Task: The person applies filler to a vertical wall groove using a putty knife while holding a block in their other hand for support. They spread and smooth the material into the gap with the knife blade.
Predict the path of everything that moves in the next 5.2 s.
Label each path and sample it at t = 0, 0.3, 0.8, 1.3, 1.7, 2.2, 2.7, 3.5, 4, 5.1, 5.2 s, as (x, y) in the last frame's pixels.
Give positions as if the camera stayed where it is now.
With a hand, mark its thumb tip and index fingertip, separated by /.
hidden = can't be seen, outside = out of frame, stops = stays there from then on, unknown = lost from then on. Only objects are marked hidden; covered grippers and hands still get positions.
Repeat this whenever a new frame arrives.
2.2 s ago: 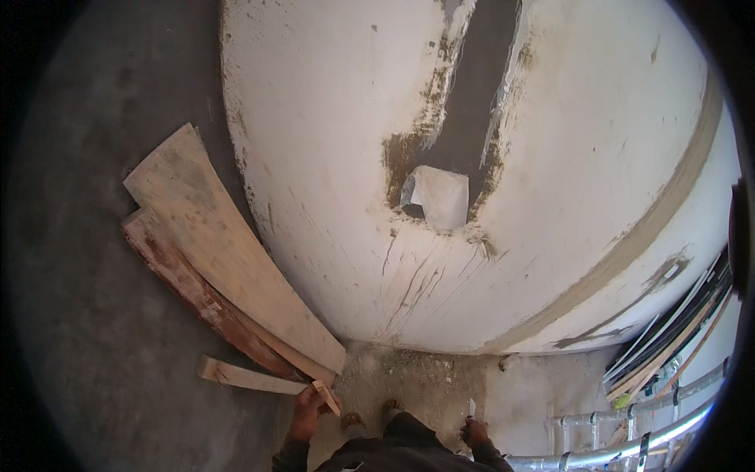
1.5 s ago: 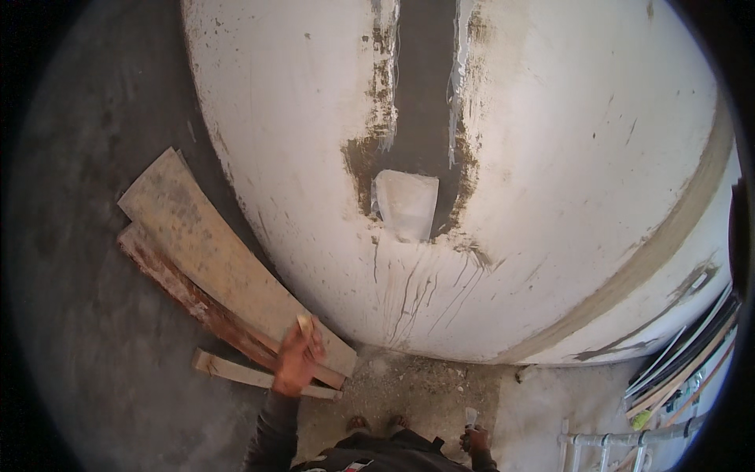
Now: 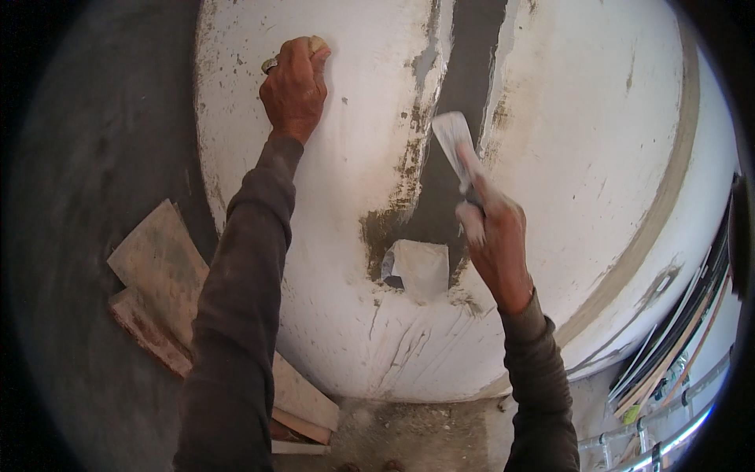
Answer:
putty knife: (459, 151) (435, 135) (437, 125) (436, 133) (435, 125) (443, 90) (444, 91) (440, 100) (436, 97) (428, 152) (430, 153)
right hand: (469, 209)/(468, 143) (448, 186)/(442, 126) (442, 177)/(443, 121) (448, 175)/(443, 118) (445, 168)/(443, 114) (452, 142)/(448, 87) (449, 139)/(449, 86) (451, 147)/(448, 97) (446, 138)/(444, 85) (429, 196)/(434, 146) (433, 192)/(435, 142)

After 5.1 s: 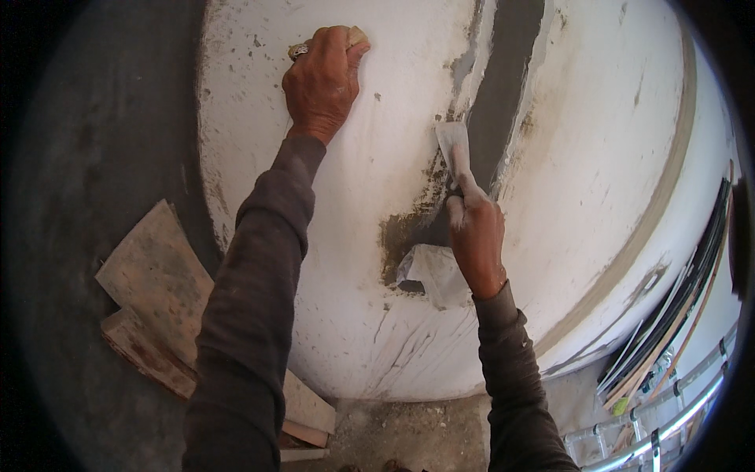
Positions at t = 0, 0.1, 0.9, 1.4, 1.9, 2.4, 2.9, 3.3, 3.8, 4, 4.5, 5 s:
putty knife: (454, 156) (457, 158) (454, 150) (455, 136) (456, 146) (460, 148) (468, 100) (450, 179) (454, 152) (455, 159) (453, 161) (451, 169)
right hand: (453, 200)/(461, 150) (459, 197)/(464, 146) (457, 192)/(459, 140) (459, 184)/(460, 127) (462, 195)/(463, 139) (467, 191)/(468, 135) (475, 147)/(474, 94) (458, 220)/(459, 167) (462, 195)/(462, 141) (460, 203)/(461, 150) (460, 201)/(463, 148) (458, 212)/(460, 157)

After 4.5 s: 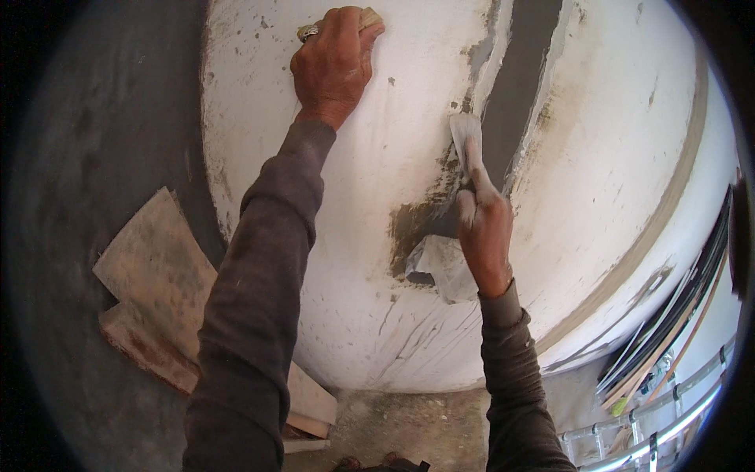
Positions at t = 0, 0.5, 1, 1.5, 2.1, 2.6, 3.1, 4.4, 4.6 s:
putty knife: (467, 150) (465, 158) (458, 169) (457, 170) (467, 131) (469, 137) (461, 149) (449, 200) (455, 166)
right hand: (473, 192)/(478, 137) (471, 203)/(475, 147) (461, 214)/(467, 160) (461, 216)/(464, 166) (471, 183)/(473, 124) (475, 187)/(475, 134) (465, 196)/(468, 142) (444, 235)/(450, 202) (451, 213)/(458, 171)

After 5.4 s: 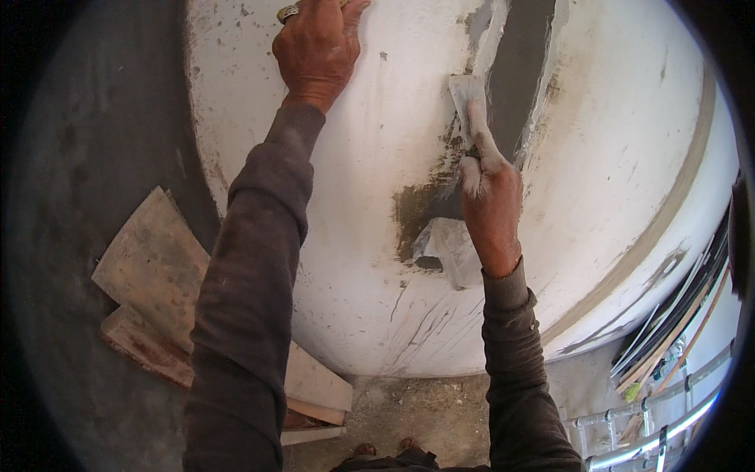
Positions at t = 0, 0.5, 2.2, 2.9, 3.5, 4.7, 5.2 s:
putty knife: (470, 114) (478, 111) (474, 120) (471, 141) (471, 132) (472, 117) (486, 135)
right hand: (477, 171)/(478, 109) (485, 161)/(487, 104) (481, 167)/(483, 107) (470, 193)/(482, 127) (470, 181)/(479, 125) (474, 169)/(480, 111) (479, 180)/(492, 128)

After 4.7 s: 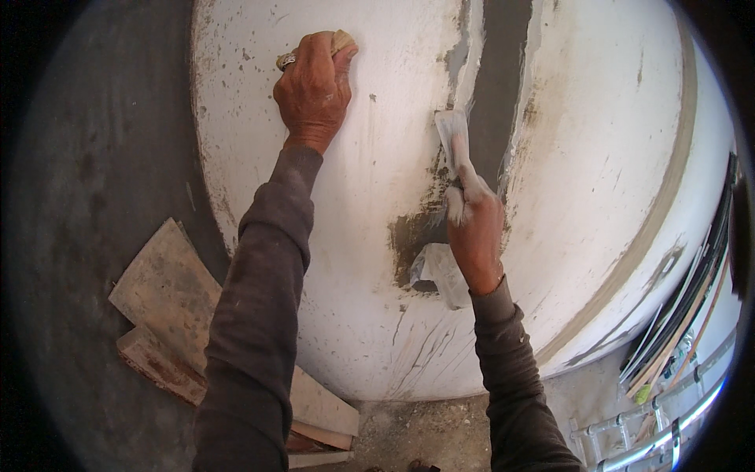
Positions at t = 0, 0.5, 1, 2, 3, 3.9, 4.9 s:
putty knife: (454, 147) (468, 163) (471, 152) (450, 218) (444, 204) (450, 194) (458, 130)
right hand: (459, 196)/(461, 141) (465, 206)/(473, 156) (476, 194)/(477, 143) (461, 260)/(457, 211) (449, 246)/(448, 199) (457, 230)/(455, 184) (460, 176)/(463, 128)

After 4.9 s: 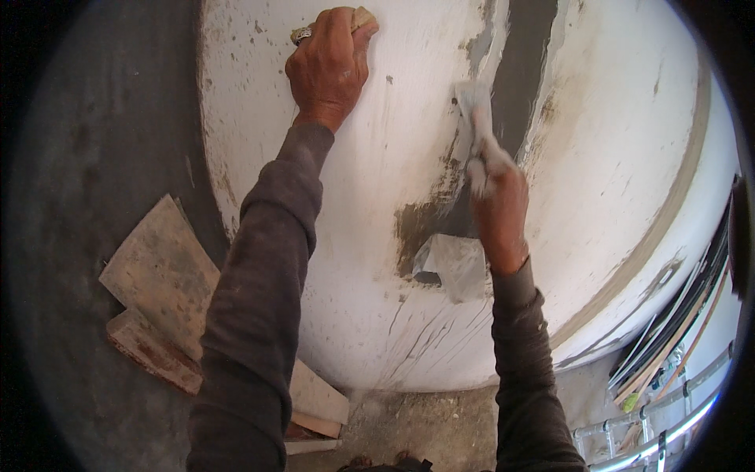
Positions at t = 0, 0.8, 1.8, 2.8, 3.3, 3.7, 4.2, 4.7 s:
putty knife: (475, 119) (497, 40) outside outside hidden (499, 148) hidden hidden
small tan block: (334, 26) (334, 28) (340, 37) (343, 35) (340, 34) (321, 38) (322, 32) (396, 0)
left hand: (369, 27)/(350, 16) (372, 28)/(353, 19) (374, 37)/(354, 28) (377, 34)/(358, 26) (375, 34)/(357, 25) (350, 36)/(334, 34) (351, 28)/(338, 30) outside/(408, 3)
right hand: (473, 166)/(481, 117) (498, 87)/(497, 40) (517, 10)/outside outside unknown

